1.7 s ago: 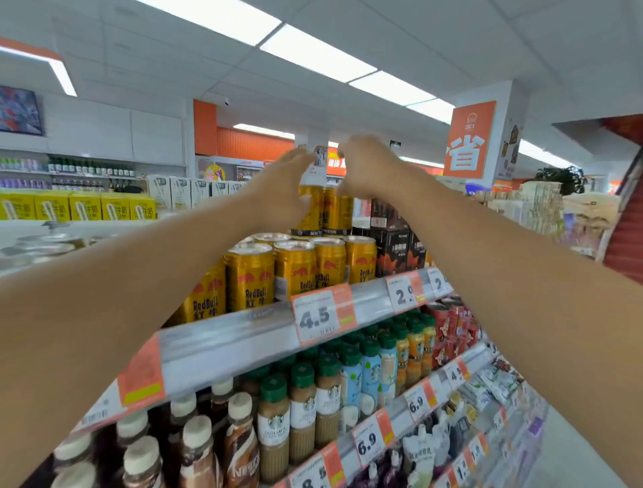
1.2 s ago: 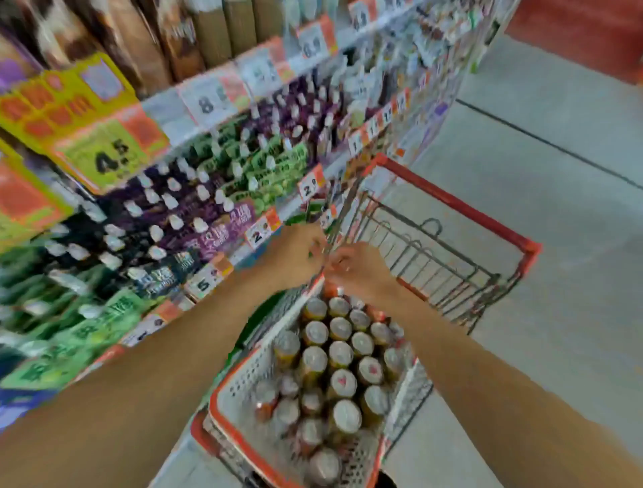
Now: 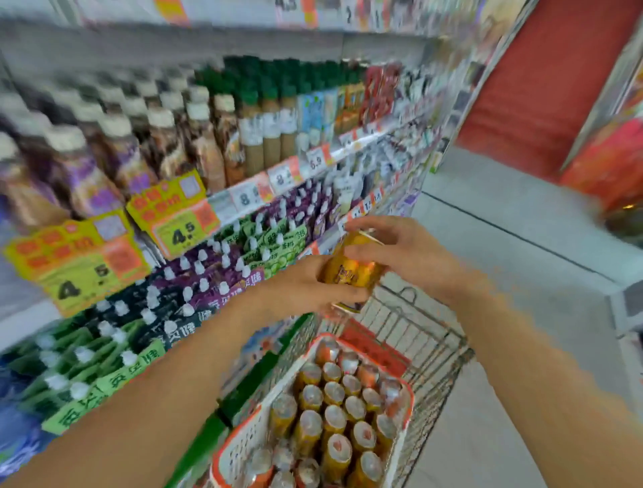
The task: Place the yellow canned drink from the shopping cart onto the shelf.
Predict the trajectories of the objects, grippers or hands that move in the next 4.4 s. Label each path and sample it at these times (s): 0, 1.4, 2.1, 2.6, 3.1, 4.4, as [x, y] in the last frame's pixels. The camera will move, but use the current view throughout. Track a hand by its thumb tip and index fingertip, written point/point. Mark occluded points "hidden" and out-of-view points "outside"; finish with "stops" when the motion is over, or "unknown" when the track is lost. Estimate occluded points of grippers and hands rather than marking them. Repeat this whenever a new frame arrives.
yellow Red Bull can: [353, 268] outside outside outside stops
yellow Red Bull can: [337, 457] hidden hidden hidden [334, 438] outside
left hand: [366, 297]/[363, 277] outside outside [319, 125]/[315, 113] [297, 461]/[296, 432] outside
right hand: [340, 250]/[341, 228] outside outside [340, 109]/[340, 115] [318, 465]/[334, 434] outside

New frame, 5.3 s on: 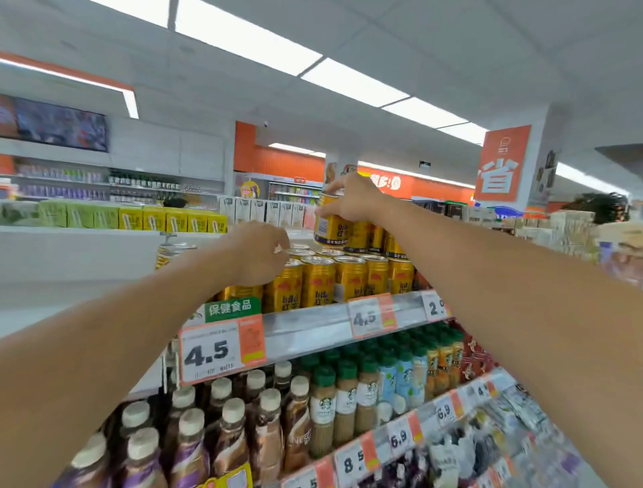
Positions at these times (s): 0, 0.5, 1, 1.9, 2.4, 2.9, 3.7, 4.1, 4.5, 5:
yellow Red Bull can: [334, 220] [330, 233] [333, 234] hidden hidden hidden [335, 233] stops
yellow Red Bull can: hidden hidden hidden outside outside outside [383, 245] stops
left hand: [289, 246]/[290, 242] [290, 256]/[283, 265] [294, 263]/[284, 268] outside outside outside [352, 311]/[335, 268] [358, 308]/[345, 266] [359, 308]/[354, 262] unknown
right hand: [312, 211]/[326, 191] [310, 226]/[327, 221] [316, 226]/[334, 219] unknown

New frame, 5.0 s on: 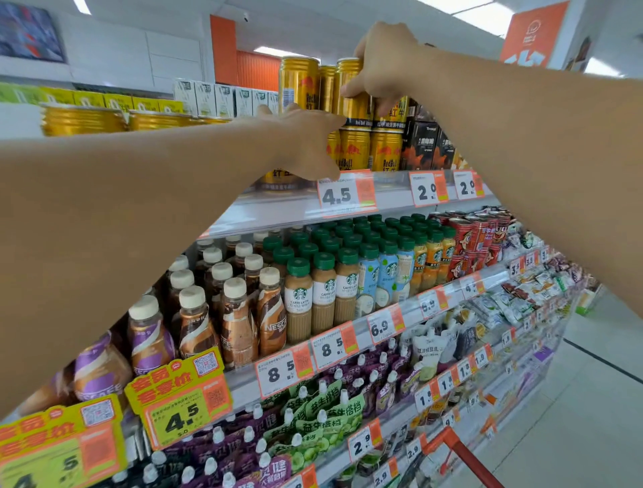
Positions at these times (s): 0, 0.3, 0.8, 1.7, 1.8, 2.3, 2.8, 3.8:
yellow Red Bull can: [355, 92] [356, 90] hidden hidden hidden [307, 85] [307, 85] hidden
yellow Red Bull can: outside outside outside outside outside [207, 391] [222, 215] [325, 80]
right hand: [342, 90]/[363, 78] [347, 74]/[377, 45] outside outside outside [169, 414]/[186, 376] [169, 211]/[194, 198] [280, 64]/[332, 64]

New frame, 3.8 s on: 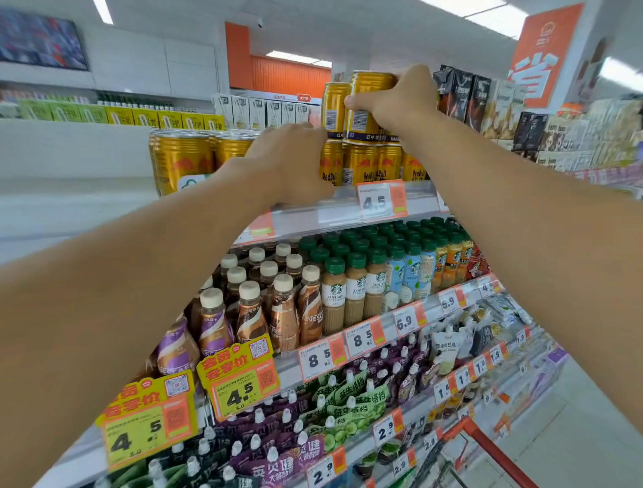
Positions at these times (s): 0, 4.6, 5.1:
yellow Red Bull can: [369, 106] [248, 102] [242, 99]
right hand: [335, 94]/[373, 91] [224, 97]/[253, 94] [381, 237]/[379, 265]

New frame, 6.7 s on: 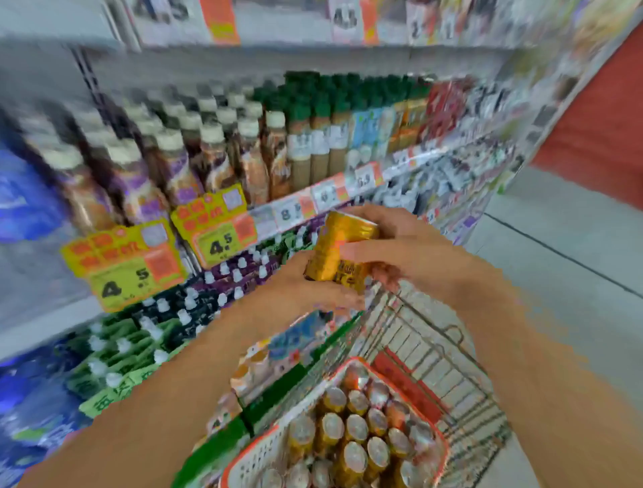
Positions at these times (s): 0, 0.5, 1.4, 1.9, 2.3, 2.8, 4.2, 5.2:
yellow Red Bull can: [342, 252] outside outside outside outside outside hidden hidden
yellow Red Bull can: [351, 464] [351, 464] [351, 464] [351, 464] [351, 464] [351, 464] [351, 464] [333, 348]
left hand: [362, 308]/[368, 281] outside outside outside outside outside [331, 468]/[326, 450] [346, 390]/[332, 345]
right hand: [331, 260]/[331, 230] outside outside outside outside outside [358, 467]/[377, 434] [314, 358]/[331, 318]

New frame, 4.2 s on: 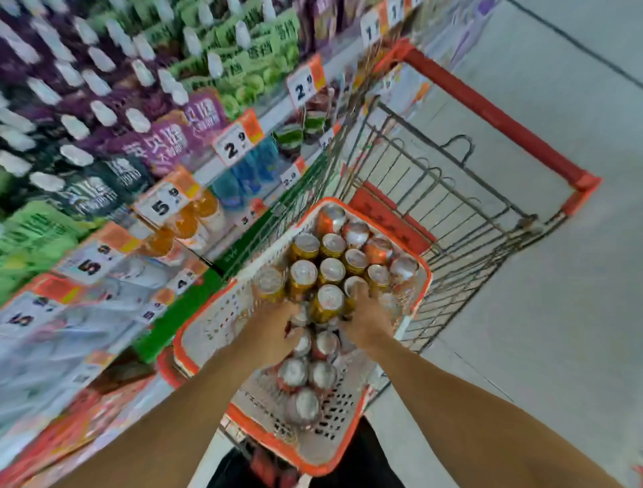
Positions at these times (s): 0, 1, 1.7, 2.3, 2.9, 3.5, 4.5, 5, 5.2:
yellow Red Bull can: [327, 304] [256, 201] hidden hidden hidden hidden hidden hidden hidden
left hand: [301, 332]/[295, 314] [268, 271]/[244, 195] unknown
right hand: [333, 323]/[353, 290] [173, 222]/[218, 135] unknown

